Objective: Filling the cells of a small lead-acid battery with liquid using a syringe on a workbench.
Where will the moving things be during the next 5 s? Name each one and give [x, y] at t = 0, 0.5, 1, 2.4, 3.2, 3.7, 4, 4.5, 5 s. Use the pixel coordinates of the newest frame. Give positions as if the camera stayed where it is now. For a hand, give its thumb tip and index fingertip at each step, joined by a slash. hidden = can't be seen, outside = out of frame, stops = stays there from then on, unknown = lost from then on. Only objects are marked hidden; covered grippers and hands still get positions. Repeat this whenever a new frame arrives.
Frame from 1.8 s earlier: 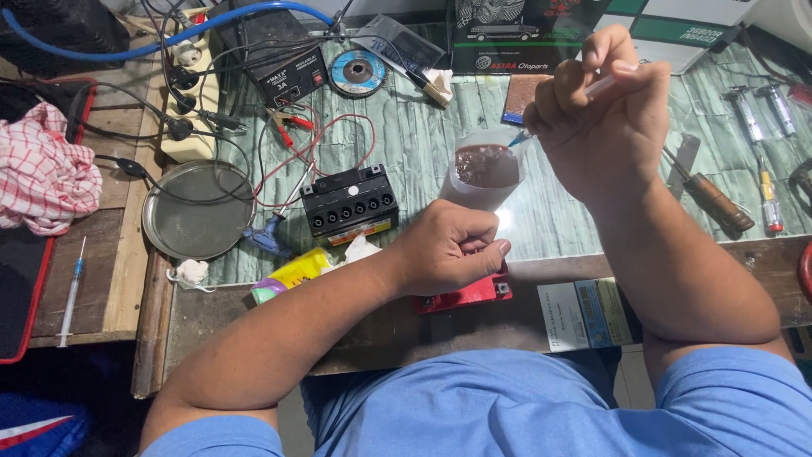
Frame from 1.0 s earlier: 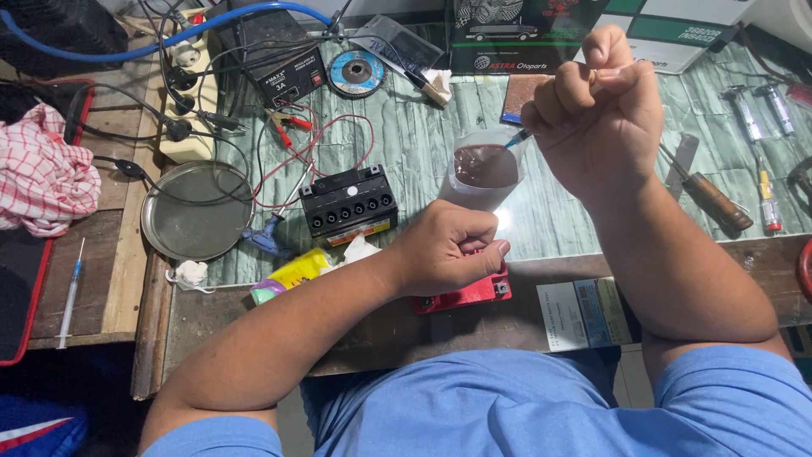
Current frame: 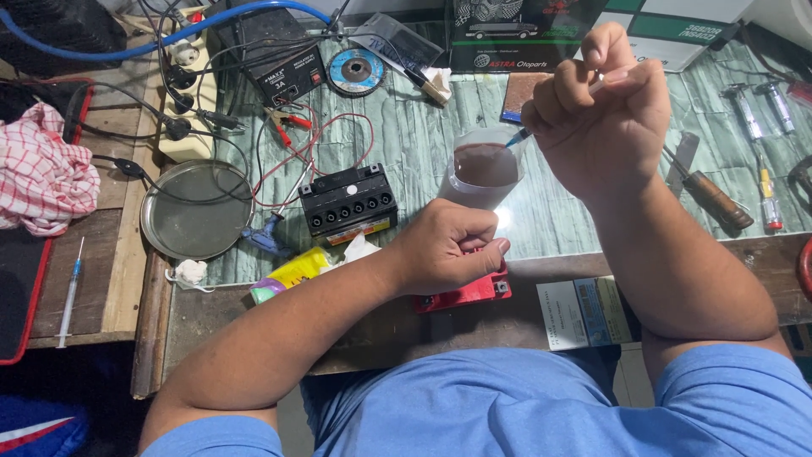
clear syringe with blue needle hub: [558, 109] [558, 110] [560, 112] hidden hidden hidden [502, 257] [490, 260] [504, 249]
left hand: [505, 246]/[456, 251] [505, 246]/[456, 252] [505, 246]/[458, 252] [487, 228]/[457, 250] [485, 222]/[460, 249] [485, 223]/[466, 253] [480, 224]/[470, 254] [479, 248]/[474, 247] [490, 262]/[518, 251]
right hand: [607, 81]/[591, 70] [611, 85]/[598, 73] [629, 74]/[597, 76] [568, 273]/[539, 244] [521, 271]/[493, 257] [521, 265]/[491, 256] [508, 266]/[491, 250] [517, 269]/[488, 250] [524, 261]/[505, 245]

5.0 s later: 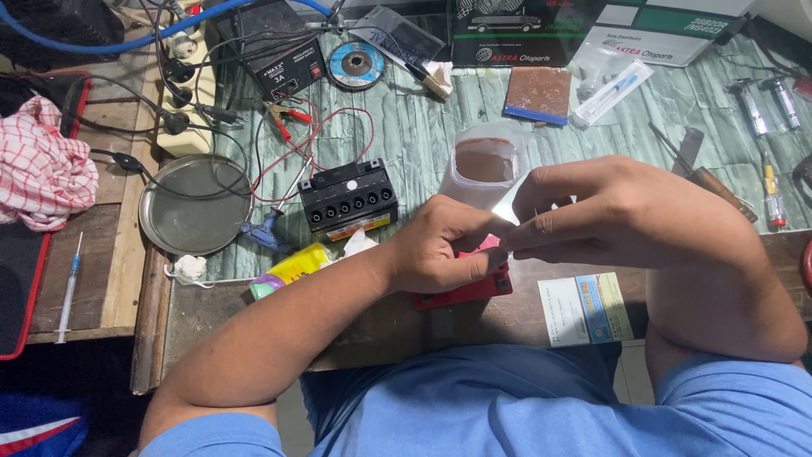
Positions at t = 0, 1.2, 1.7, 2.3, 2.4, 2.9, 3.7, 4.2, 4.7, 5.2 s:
clear syringe with blue needle hub: [505, 246] [514, 232] [510, 219] hidden hidden hidden [512, 242] stops
left hand: [491, 259]/[519, 248] [508, 255]/[505, 259] [507, 250]/[476, 259] [510, 252]/[478, 259] [509, 254]/[502, 260] [508, 258]/[521, 251] [509, 254]/[527, 247] [511, 253]/[520, 252] [509, 255]/[500, 258] [500, 252]/[477, 247]
right hand: [526, 259]/[507, 242] [533, 276]/[494, 248] [520, 242]/[522, 236] [515, 238]/[524, 237] [515, 248]/[510, 237] [516, 245]/[498, 234] [527, 262]/[496, 234] [531, 257]/[499, 234] [523, 275]/[490, 238] [523, 242]/[515, 233]

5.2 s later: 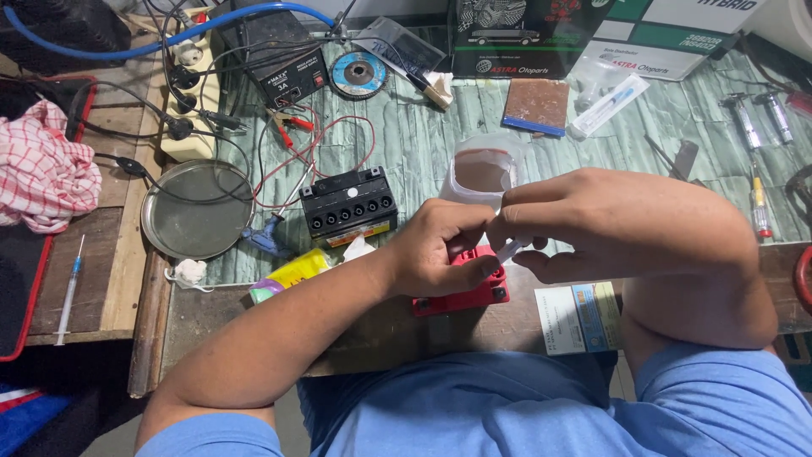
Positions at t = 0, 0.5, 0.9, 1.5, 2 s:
clear syringe with blue needle hub: [510, 250] [570, 211] [631, 145] [579, 125] [569, 143]
right hand: [521, 251]/[513, 243] [628, 220]/[596, 201] [661, 142]/[653, 133] [607, 129]/[587, 113] [599, 145]/[579, 141]

